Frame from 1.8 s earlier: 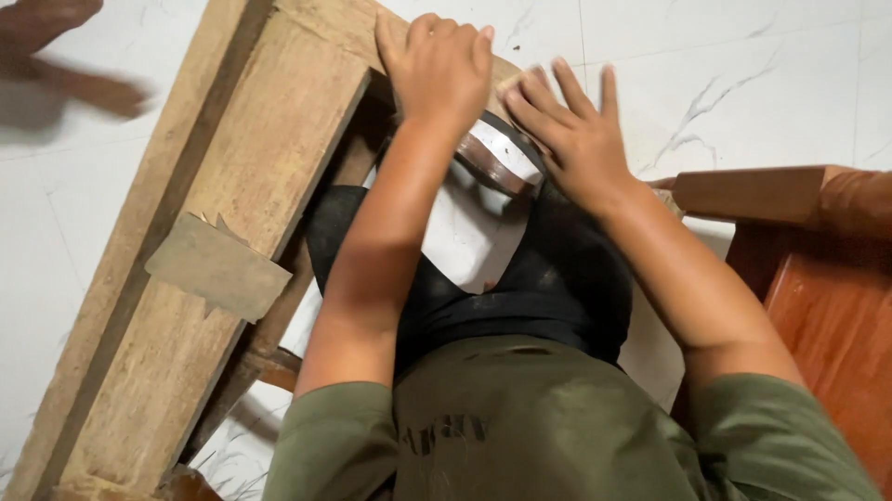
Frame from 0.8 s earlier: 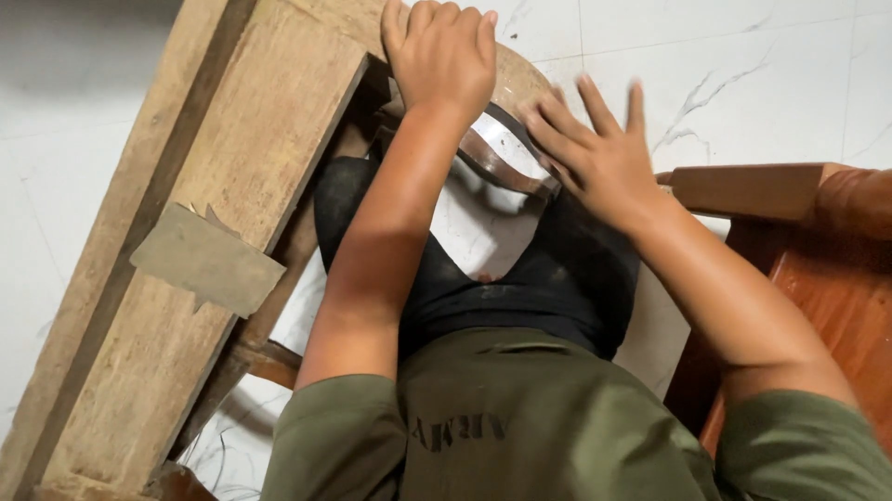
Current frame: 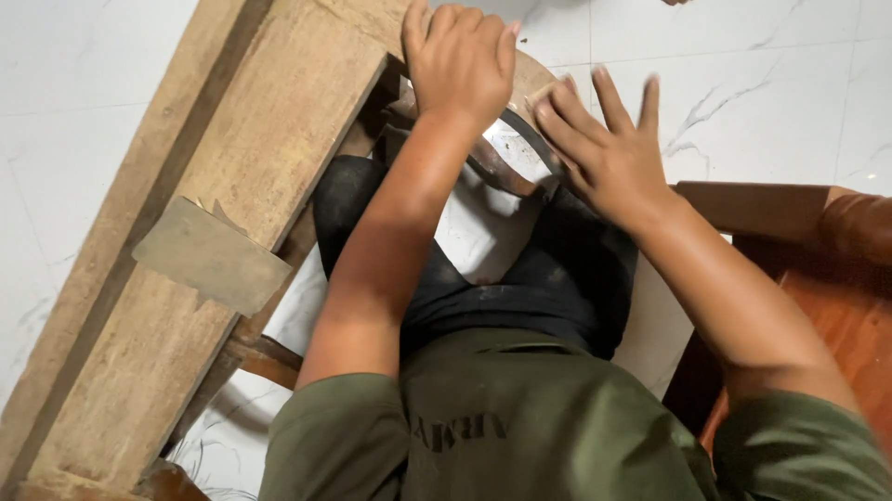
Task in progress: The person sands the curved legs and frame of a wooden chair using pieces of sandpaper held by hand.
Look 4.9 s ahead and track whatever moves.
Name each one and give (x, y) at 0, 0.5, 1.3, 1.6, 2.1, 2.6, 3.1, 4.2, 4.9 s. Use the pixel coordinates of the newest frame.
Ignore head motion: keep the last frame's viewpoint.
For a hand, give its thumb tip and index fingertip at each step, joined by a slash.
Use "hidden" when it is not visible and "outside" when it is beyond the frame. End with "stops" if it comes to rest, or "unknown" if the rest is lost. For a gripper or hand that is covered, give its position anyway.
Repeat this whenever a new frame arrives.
small folded red sandpaper: (549, 97) (583, 137) (562, 102) (572, 108) (578, 118) (580, 126) (552, 85) (555, 126) (528, 85)
right hand: (557, 151)/(543, 115) (585, 181)/(569, 141) (576, 150)/(560, 110) (579, 157)/(565, 109) (577, 168)/(570, 121) (581, 165)/(570, 117) (547, 145)/(549, 96) (556, 170)/(555, 130) (530, 135)/(528, 92)

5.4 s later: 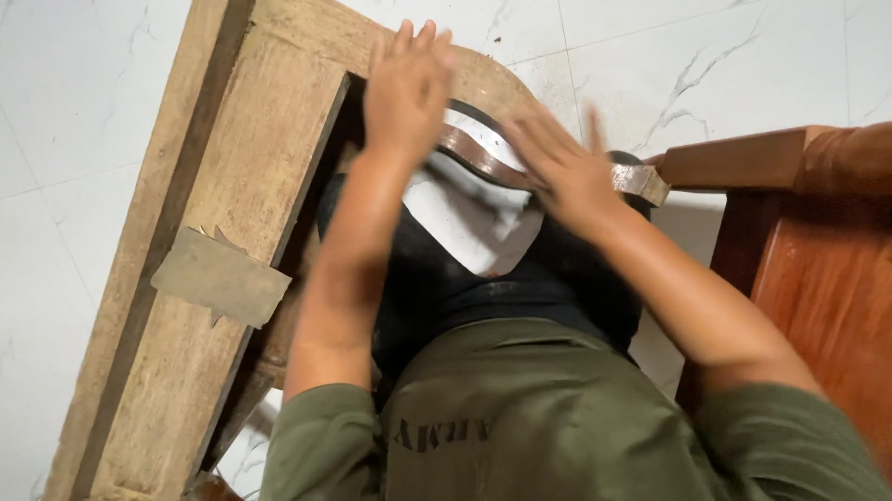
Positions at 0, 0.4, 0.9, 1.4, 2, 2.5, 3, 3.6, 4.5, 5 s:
small folded red sandpaper: (521, 128) (565, 138) (520, 104) (574, 163) (587, 176) (561, 145) (590, 164) (591, 169) (577, 172) (539, 121)
left hand: (449, 61)/(452, 36) (565, 178)/(578, 130) (518, 130)/(540, 114) (557, 173)/(577, 158) (556, 178)/(582, 164) (548, 162)/(563, 148) (579, 169)/(585, 163) (591, 171)/(584, 165) (469, 23)/(458, 57) (463, 28)/(456, 49)
right hand: (518, 169)/(507, 125) (585, 161)/(572, 140) (634, 151)/(623, 135) (616, 138)/(598, 143) (630, 123)/(595, 132) (620, 122)/(589, 129) (648, 120)/(617, 117) (655, 120)/(622, 116) (575, 198)/(554, 169) (563, 162)/(525, 128)

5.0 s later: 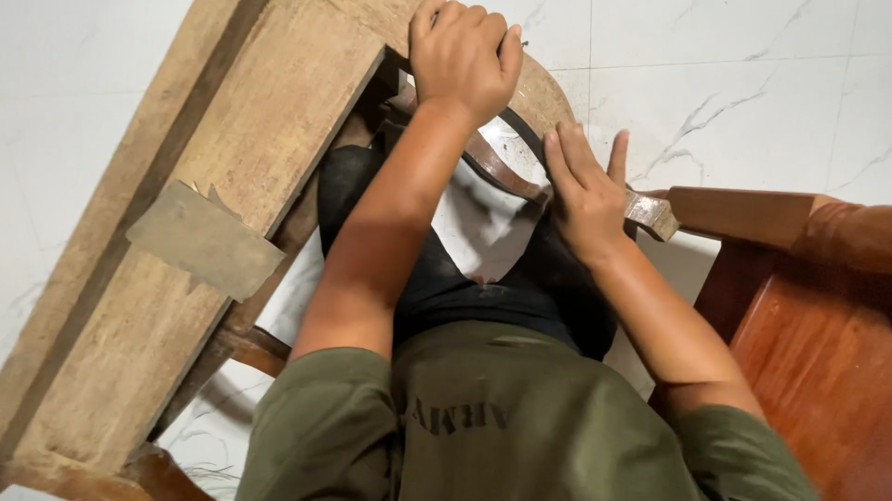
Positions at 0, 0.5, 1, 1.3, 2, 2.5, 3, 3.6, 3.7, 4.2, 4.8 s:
small folded red sandpaper: (569, 139) (592, 179) (571, 151) (577, 155) (585, 155) (581, 159) (606, 192) (590, 166) (610, 188) (567, 136) (583, 163)
left hand: (515, 27)/(500, 46) (516, 29)/(500, 47) (516, 27)/(498, 52) (516, 27)/(498, 50) (515, 28)/(499, 48) (516, 32)/(511, 36) (583, 81)/(558, 82) (585, 78)/(557, 89) (583, 77)/(558, 86) (590, 62)/(563, 79) (587, 59)/(559, 78)
right hand: (583, 184)/(554, 143) (599, 200)/(575, 167) (585, 190)/(558, 156) (596, 195)/(565, 158) (598, 201)/(573, 160) (575, 206)/(570, 158) (603, 224)/(588, 181) (591, 208)/(581, 159) (602, 222)/(592, 180) (579, 188)/(559, 144) (590, 207)/(572, 161)

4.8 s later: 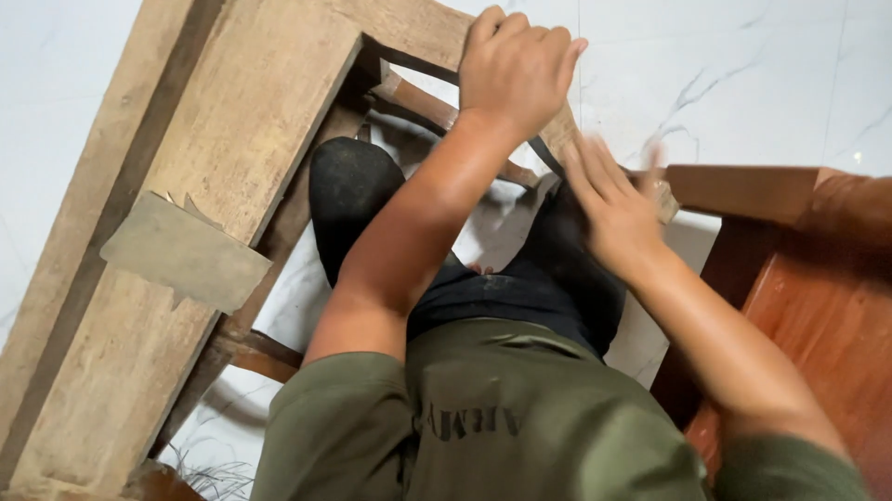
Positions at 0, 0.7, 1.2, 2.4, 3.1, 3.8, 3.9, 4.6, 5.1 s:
small folded red sandpaper: (581, 150) (632, 187) (578, 147) (580, 162) (616, 179) (616, 176) (642, 197) (641, 190) (645, 185)
right hand: (590, 195)/(569, 149) (635, 213)/(609, 183) (596, 197)/(569, 154) (594, 211)/(566, 159) (628, 217)/(603, 170) (627, 211)/(603, 180) (655, 223)/(621, 193) (628, 220)/(625, 181) (625, 225)/(632, 174)

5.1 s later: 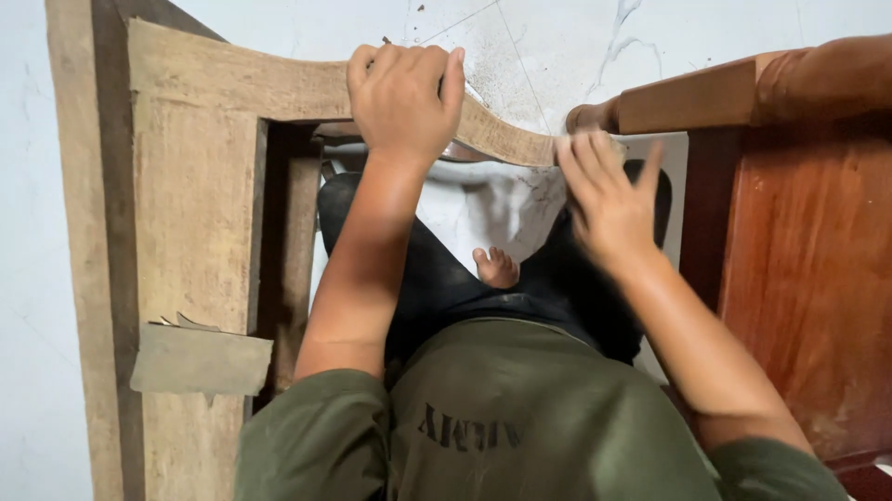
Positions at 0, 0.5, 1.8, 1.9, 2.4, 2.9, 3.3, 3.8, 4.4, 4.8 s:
small folded red sandpaper: (580, 146) (554, 150) (518, 121) (540, 129) (562, 157) (523, 146) (508, 136) (559, 151) (584, 159) (596, 156)
pale wooden chair frame with curved legs: (198, 264) (198, 264) (198, 264) (198, 264) (198, 264) (189, 289) (187, 296) (198, 295) stops
left hand: (454, 51)/(442, 84) (455, 45)/(441, 80) (542, 120)/(538, 127) (557, 144)/(551, 155) (585, 181)/(578, 153) (550, 161)/(557, 150) (518, 149)/(529, 137) (566, 159)/(574, 154) (578, 166)/(579, 157) (606, 169)/(605, 158)
right hand: (576, 189)/(561, 142) (566, 187)/(538, 148) (644, 46)/(613, 46) (642, 31)/(616, 26) (589, 120)/(568, 124) (605, 173)/(562, 133) (589, 161)/(557, 133) (595, 175)/(577, 130) (583, 174)/(575, 134) (580, 168)/(574, 134)

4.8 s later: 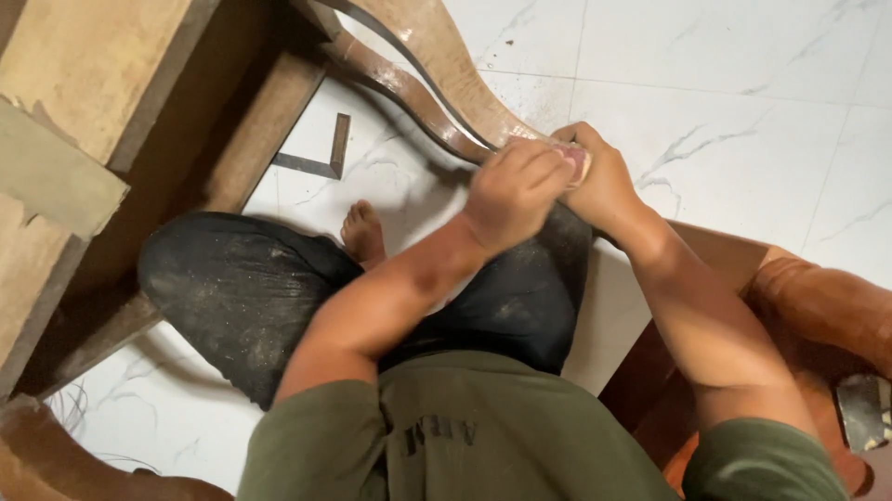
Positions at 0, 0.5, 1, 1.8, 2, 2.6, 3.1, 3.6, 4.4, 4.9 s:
small folded red sandpaper: (560, 163) (502, 132) (532, 135) (548, 160) (447, 66) (473, 101) (461, 96) (541, 156) (491, 105) (510, 133)
left hand: (564, 179)/(570, 171) (526, 173)/(548, 162) (536, 160)/(551, 156) (547, 165)/(558, 156) (476, 102)/(477, 93) (462, 94)/(477, 81) (475, 124)/(482, 108) (545, 178)/(559, 162) (509, 159)/(528, 138) (515, 156)/(521, 153)
right hand: (546, 181)/(556, 146) (545, 191)/(554, 149) (549, 185)/(557, 151) (544, 186)/(555, 147) (549, 188)/(559, 149) (546, 191)/(558, 142) (544, 187)/(556, 144) (545, 187)/(557, 145) (554, 187)/(560, 151) (522, 180)/(532, 111)

